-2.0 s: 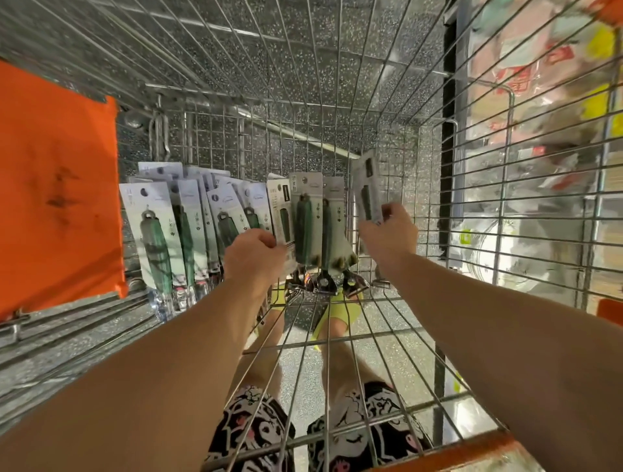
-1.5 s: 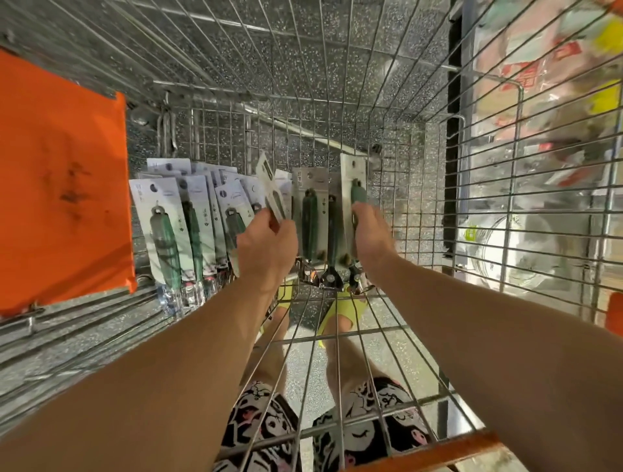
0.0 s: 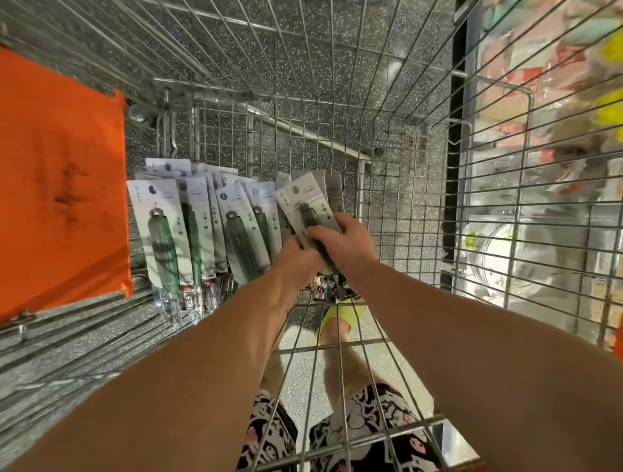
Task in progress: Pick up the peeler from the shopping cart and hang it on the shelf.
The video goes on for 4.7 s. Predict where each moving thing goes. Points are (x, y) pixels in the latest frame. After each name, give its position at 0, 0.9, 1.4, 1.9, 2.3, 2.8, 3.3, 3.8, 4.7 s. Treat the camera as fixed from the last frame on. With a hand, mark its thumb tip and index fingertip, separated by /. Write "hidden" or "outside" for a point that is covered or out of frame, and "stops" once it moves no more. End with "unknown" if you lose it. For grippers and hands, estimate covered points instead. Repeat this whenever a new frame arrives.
green-handled peeler on card: (313, 222) (350, 224) (380, 217) (398, 204) (543, 215) hidden hidden hidden hidden
green-handled peeler on card: hidden hidden (349, 227) (352, 213) (407, 187) hidden hidden hidden hidden
left hand: (335, 261)/(339, 243) (331, 242)/(339, 243) (334, 225)/(346, 226) (344, 169)/(351, 186) (386, 173)/(366, 135) unknown
right hand: (307, 230)/(314, 229) (350, 202)/(342, 221) (380, 194)/(361, 208) (395, 176)/(371, 195) (518, 124)/(456, 165) unknown

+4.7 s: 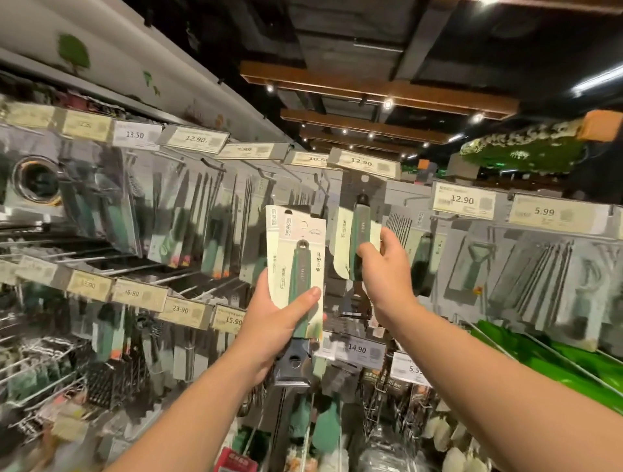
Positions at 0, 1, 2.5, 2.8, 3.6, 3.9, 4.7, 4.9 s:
green-handled peeler on card: (359, 239) (342, 234) (352, 234) hidden hidden hidden hidden hidden
green-handled peeler on card: (300, 286) (298, 270) (330, 268) (348, 254) (350, 240) (343, 237) (341, 230) (341, 230)
left hand: (322, 291)/(298, 266) (321, 273)/(301, 254) (308, 281)/(307, 256) (302, 279)/(298, 257) (300, 274)/(296, 252) (291, 278)/(293, 255) (296, 273)/(304, 267) (309, 269)/(301, 256)
right hand: (361, 245)/(370, 222) (341, 259)/(347, 230) (324, 303)/(337, 265) (345, 294)/(362, 257) (347, 272)/(365, 242) (351, 271)/(350, 246) (349, 259)/(350, 241) (331, 270)/(333, 255)

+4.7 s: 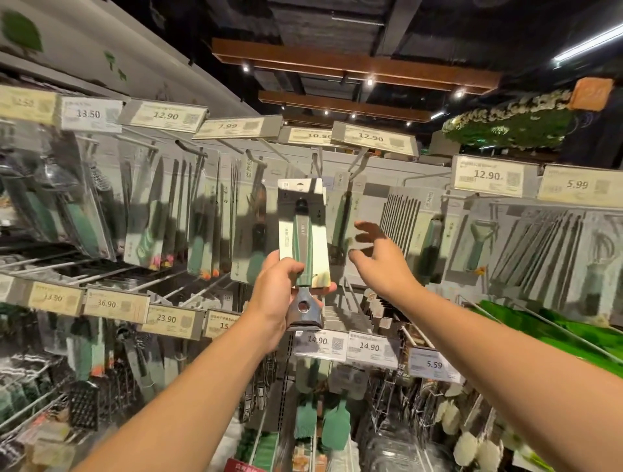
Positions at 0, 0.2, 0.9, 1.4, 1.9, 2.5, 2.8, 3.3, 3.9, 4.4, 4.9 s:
green-handled peeler on card: (303, 247) (311, 248) (349, 256) (382, 230) (355, 226) (345, 222) (353, 213) (353, 213) hidden hidden hidden
green-handled peeler on card: hidden hidden (295, 248) (298, 255) (300, 241) (287, 233) (298, 233) (329, 233) (364, 226) (351, 221) (350, 224)
left hand: (297, 269)/(306, 261) (313, 264)/(300, 248) (307, 268)/(305, 255) (308, 291)/(296, 256) (310, 277)/(294, 242) (284, 263)/(290, 242) (299, 256)/(303, 242) (325, 264)/(340, 253) (313, 282)/(307, 267) (306, 290)/(303, 280) (304, 277)/(298, 267)
right hand: (354, 249)/(353, 228) (338, 263)/(340, 246) (342, 288)/(354, 256) (366, 259)/(386, 228) (362, 249)/(365, 232) (360, 264)/(352, 229) (349, 246)/(354, 237) (330, 269)/(341, 239) (358, 257)/(376, 227) (351, 255)/(360, 223) (352, 261)/(356, 239)

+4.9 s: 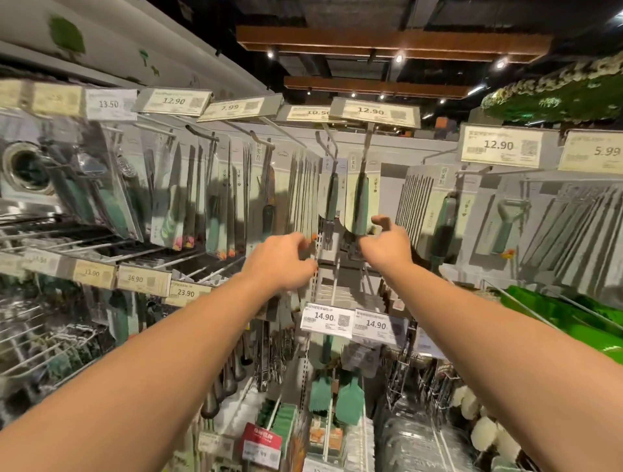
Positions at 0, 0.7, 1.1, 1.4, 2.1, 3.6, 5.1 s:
left hand: (311, 257)/(307, 247) outside/(119, 452) unknown
right hand: (361, 241)/(368, 219) (212, 403)/(212, 383) unknown

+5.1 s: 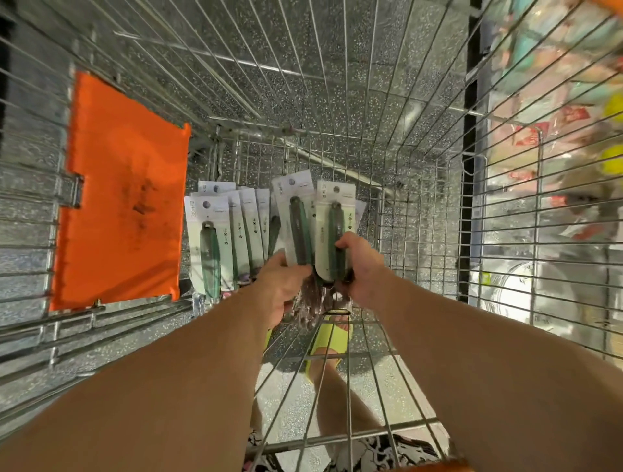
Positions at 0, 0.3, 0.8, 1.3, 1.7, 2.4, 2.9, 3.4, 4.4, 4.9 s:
green-handled peeler on card: (336, 238) (361, 214) (464, 194) hidden hidden hidden hidden hidden hidden hidden
green-handled peeler on long card: (299, 232) (326, 202) (430, 157) hidden hidden hidden hidden hidden hidden hidden
left hand: (310, 269)/(294, 256) (339, 242)/(314, 222) (417, 228)/(393, 189) unknown
right hand: (334, 245)/(329, 249) (357, 223)/(349, 225) (449, 197)/(416, 197) unknown

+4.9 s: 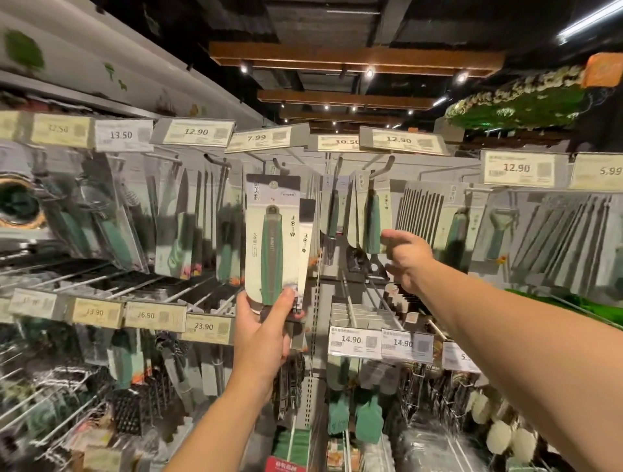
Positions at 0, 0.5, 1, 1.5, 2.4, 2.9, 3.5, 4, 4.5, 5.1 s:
green-handled peeler on long card: (272, 251) (281, 268) (293, 267) (327, 247) (338, 215) (323, 211) (330, 214) (330, 214) hidden hidden
green-handled peeler on long card: hidden hidden (253, 284) (235, 280) (240, 265) (241, 257) (254, 258) (274, 260) (323, 254) (338, 233)
green-handled peeler on long card: hidden hidden hidden hidden hidden hidden hidden hidden (288, 252) (239, 271)
left hand: (290, 286)/(268, 281) (304, 302)/(262, 285) (269, 311)/(249, 298) (232, 323)/(230, 308) (238, 302)/(239, 287) (239, 290)/(234, 272) (255, 292)/(249, 280) (278, 294)/(274, 278) (299, 295)/(286, 279) (241, 313)/(228, 294)
right hand: (394, 258)/(380, 237) (280, 290)/(303, 285) (274, 300)/(301, 290) (338, 286)/(357, 235) (347, 246)/(348, 232) (328, 229)/(333, 219) (359, 252)/(351, 241) (326, 288)/(324, 273) (311, 281)/(331, 269) (342, 250)/(352, 226)

